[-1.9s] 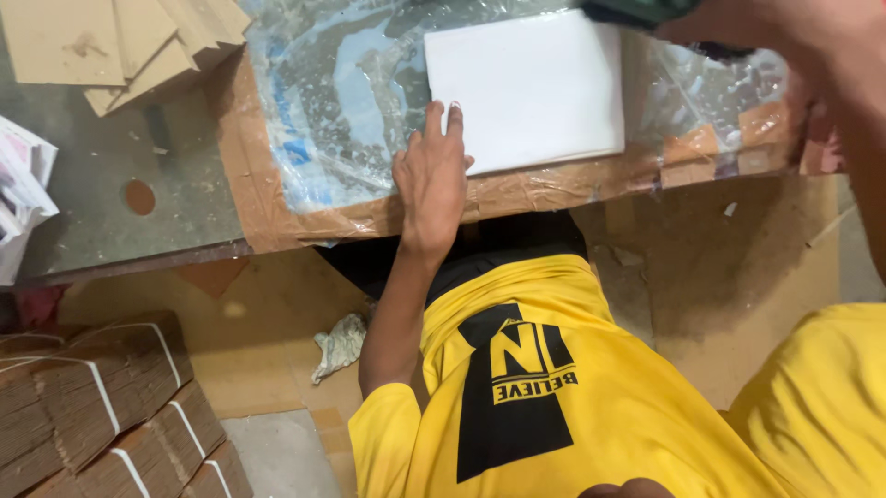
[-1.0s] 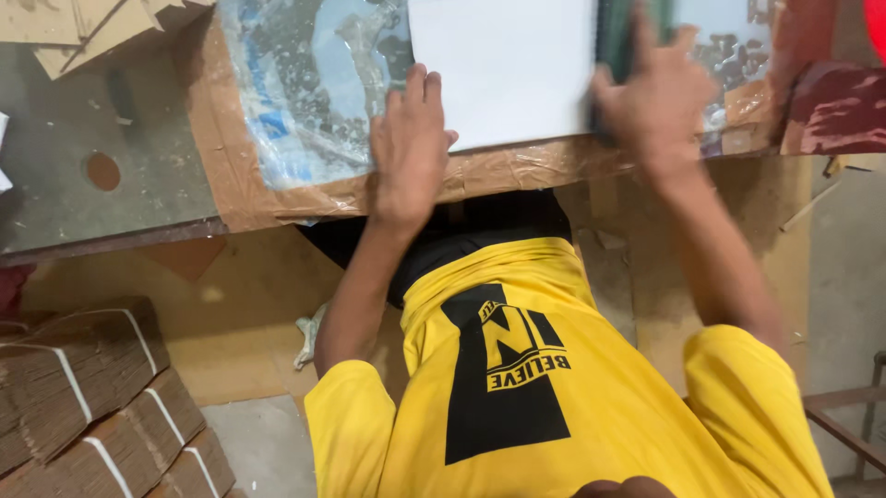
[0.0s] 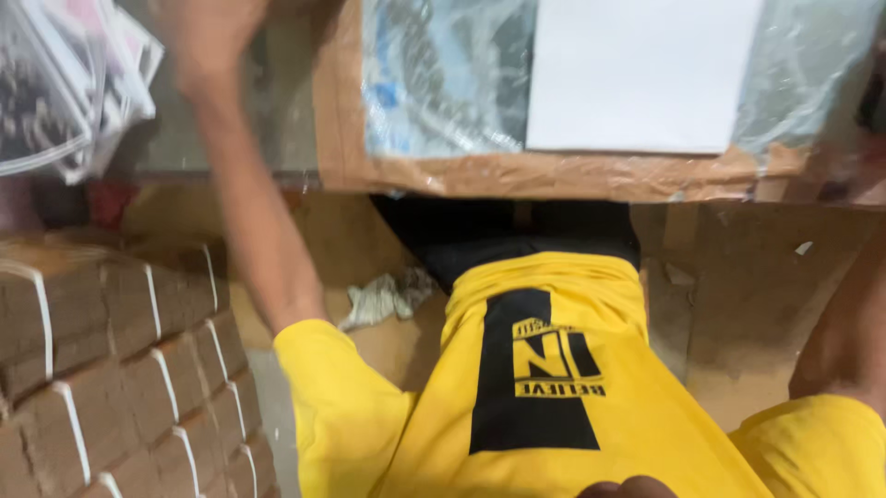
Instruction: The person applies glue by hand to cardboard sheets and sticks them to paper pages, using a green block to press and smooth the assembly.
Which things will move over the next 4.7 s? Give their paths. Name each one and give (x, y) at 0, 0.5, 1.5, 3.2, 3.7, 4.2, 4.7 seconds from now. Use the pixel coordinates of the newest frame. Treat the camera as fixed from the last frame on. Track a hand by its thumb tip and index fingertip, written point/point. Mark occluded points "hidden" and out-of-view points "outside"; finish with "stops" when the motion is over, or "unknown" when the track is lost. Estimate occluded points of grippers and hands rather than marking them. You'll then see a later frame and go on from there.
green block brush: (876, 90) outside stops
brown cardboard sheet: outside outside (611, 73) (659, 56) outside outside outside
white paper sheet: (640, 69) (640, 69) (640, 69) (640, 69) outside outside outside
left hand: (280, 19)/outside outside (529, 157)/(556, 126) unknown
right hand: (793, 93)/(848, 65) (740, 115)/(755, 83) (693, 129)/(693, 95) (589, 78)/(594, 59) (585, 8)/outside (599, 7)/outside (616, 2)/outside

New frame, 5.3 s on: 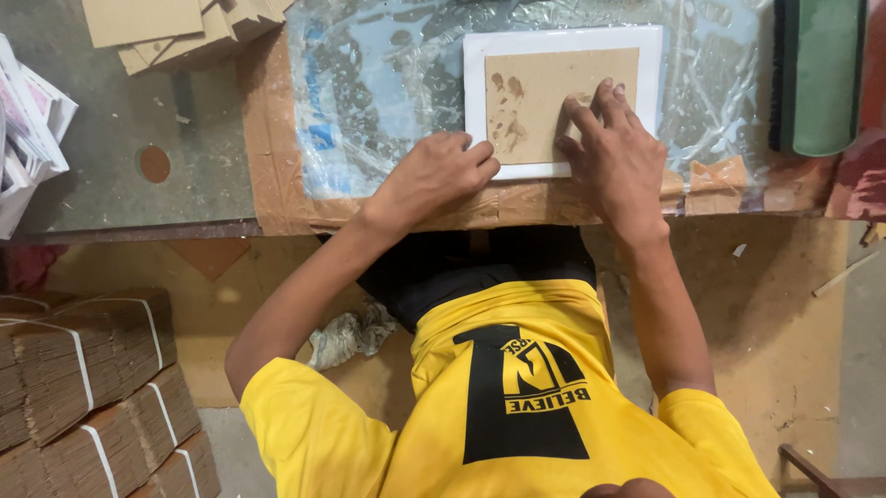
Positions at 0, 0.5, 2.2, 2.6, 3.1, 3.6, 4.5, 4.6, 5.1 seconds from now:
green block brush: (820, 69) (820, 69) (820, 69) (820, 69) (820, 69) (820, 69) (600, 83) (702, 91) (441, 73)
brown cardboard sheet: (561, 107) (558, 110) (565, 115) (623, 90) outside outside hidden hidden hidden
white paper sheet: (562, 102) (560, 106) (552, 160) (621, 86) outside outside hidden hidden hidden
left hand: (475, 169)/(476, 167) (471, 167)/(471, 167) (525, 117)/(514, 91) (541, 129)/(533, 19) (557, 24)/outside outside (517, 144)/(516, 38) (501, 138)/(509, 49) (677, 165)/(722, 135)
right hand: (560, 143)/(570, 102) (558, 147)/(568, 107) (600, 135)/(620, 117) (689, 121)/(748, 70) (716, 5)/outside unknown

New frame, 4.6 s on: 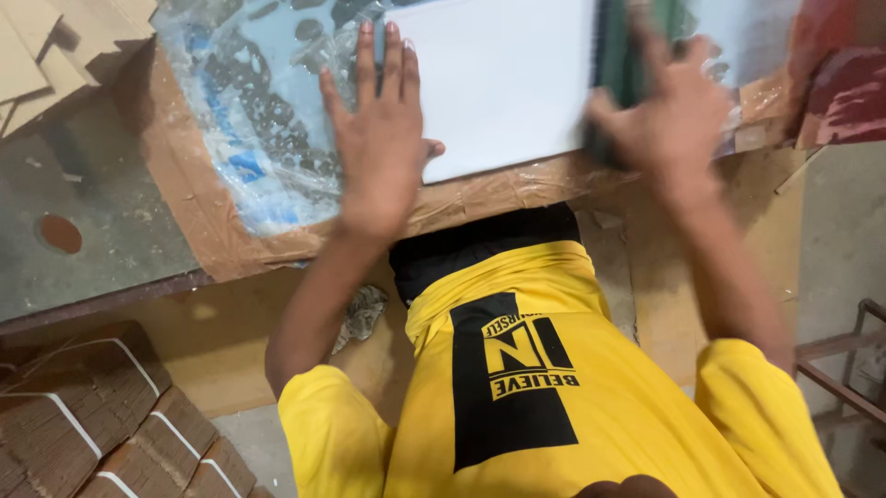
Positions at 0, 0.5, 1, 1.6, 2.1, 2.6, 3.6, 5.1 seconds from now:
green block brush: (634, 62) (343, 96) (513, 64) (817, 8) stops
brown cardboard sheet: (17, 58) (17, 58) outside (553, 84) (541, 77) (553, 113) (547, 94) (594, 108)
white paper sheet: (496, 83) (496, 83) (496, 83) (496, 83) (496, 83) (496, 83) (574, 91) (614, 115)
left hand: (426, 148)/(411, 52) (616, 147)/(656, 116) (152, 60)/outside (473, 156)/(496, 120) (464, 169)/(489, 129) (460, 110)/(426, 73) (411, 59)/(399, 62) (484, 135)/(429, 48)
right hand: (599, 99)/(635, 6) (361, 162)/(375, 46) unknown

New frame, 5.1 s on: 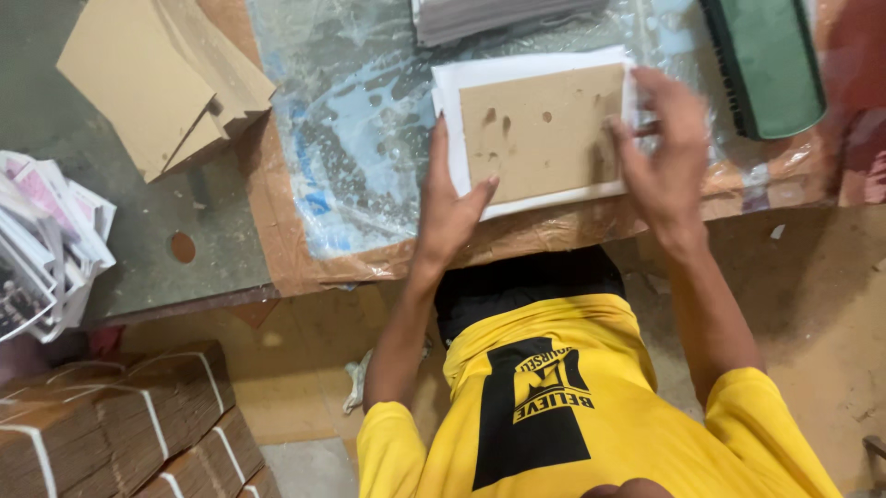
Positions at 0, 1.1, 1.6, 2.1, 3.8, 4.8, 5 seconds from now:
green block brush: (764, 55) (764, 55) (807, 69) (759, 76) hidden (676, 104) (614, 107)
brown cardboard sheet: (543, 134) outside outside outside hidden hidden hidden
white paper sheet: (537, 133) outside outside outside outside hidden hidden
left hand: (493, 171)/(444, 101) outside (474, 178)/(459, 93) (469, 182)/(457, 98) (466, 185)/(455, 104) (550, 181)/(549, 137) (660, 194)/(670, 154)
right hand: (597, 122)/(612, 76) outside (765, 104)/(847, 40) (750, 65)/(818, 44) unknown

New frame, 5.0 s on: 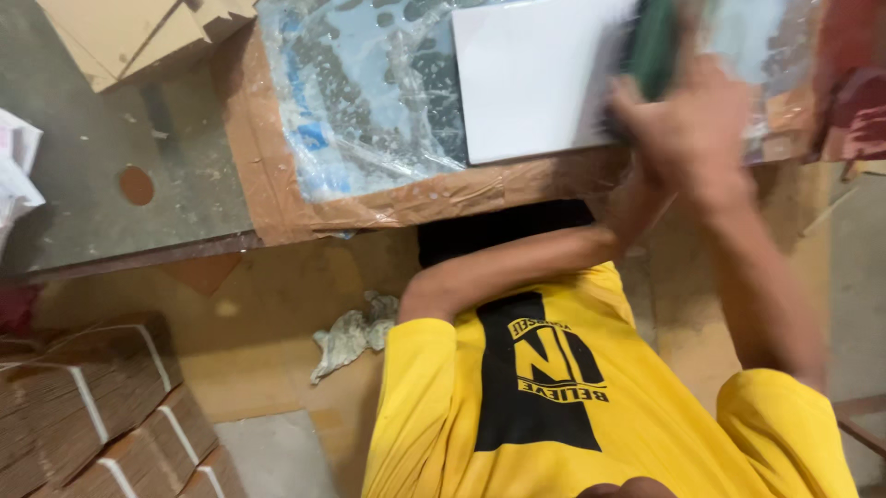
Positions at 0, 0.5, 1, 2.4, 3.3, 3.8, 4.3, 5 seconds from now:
green block brush: (653, 55) (608, 31) outside stops
brown cardboard sheet: (104, 30) (104, 30) hidden (561, 90) (569, 80) stops
white paper sheet: (543, 77) (543, 77) (543, 77) (543, 77) (563, 81) (564, 78) (561, 85) (558, 82)
left hand: (665, 159)/(680, 118) (507, 183)/(508, 155) unknown
right hand: (600, 91)/outside (569, 77)/(621, 34) (685, 68)/(717, 19) (620, 108)/(627, 82) (573, 111)/(580, 65) (577, 110)/(582, 63) (575, 114)/(581, 71) (579, 108)/(587, 66)

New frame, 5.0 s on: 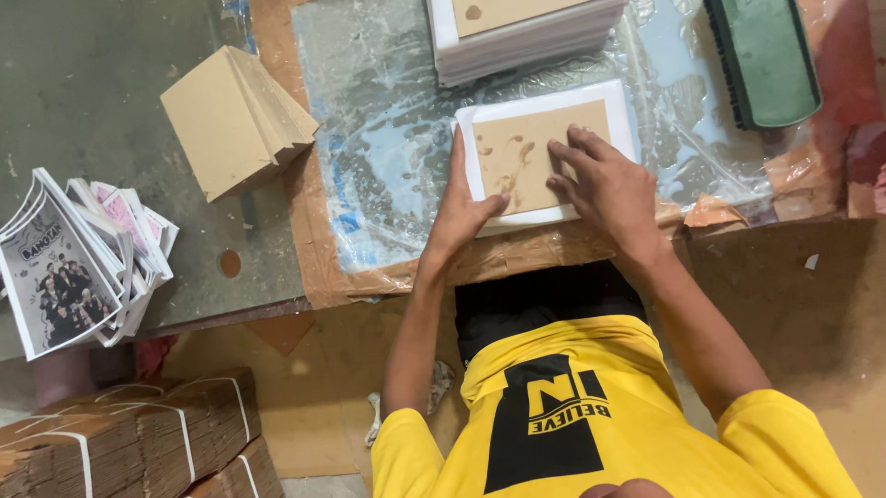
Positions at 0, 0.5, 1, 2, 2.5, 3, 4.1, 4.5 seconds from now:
green block brush: (761, 55) (761, 55) (761, 55) (680, 116) (481, 151) hidden (761, 71) (761, 71)
brown cardboard sheet: (543, 158) (562, 5) outside hidden hidden hidden hidden hidden
brown cardboard sheet: (217, 125) (217, 125) (217, 125) (217, 125) (217, 125) (224, 102) (546, 163) (549, 160)
white paper sheet: (547, 156) (558, 23) outside hidden hidden hidden hidden hidden
left hand: (508, 194)/(467, 120) (501, 58)/outside (462, 1)/outside (486, 205)/(486, 136) (707, 211)/(697, 161) (297, 155)/(248, 145) (501, 223)/(524, 188) (508, 217)/(525, 184)
right hand: (554, 179)/(556, 145) (745, 204)/(750, 184) (732, 229)/(740, 196) (656, 160)/(692, 92) (478, 206)/(499, 123) (680, 97)/(710, 77) (627, 194)/(617, 157) (621, 184)/(615, 157)

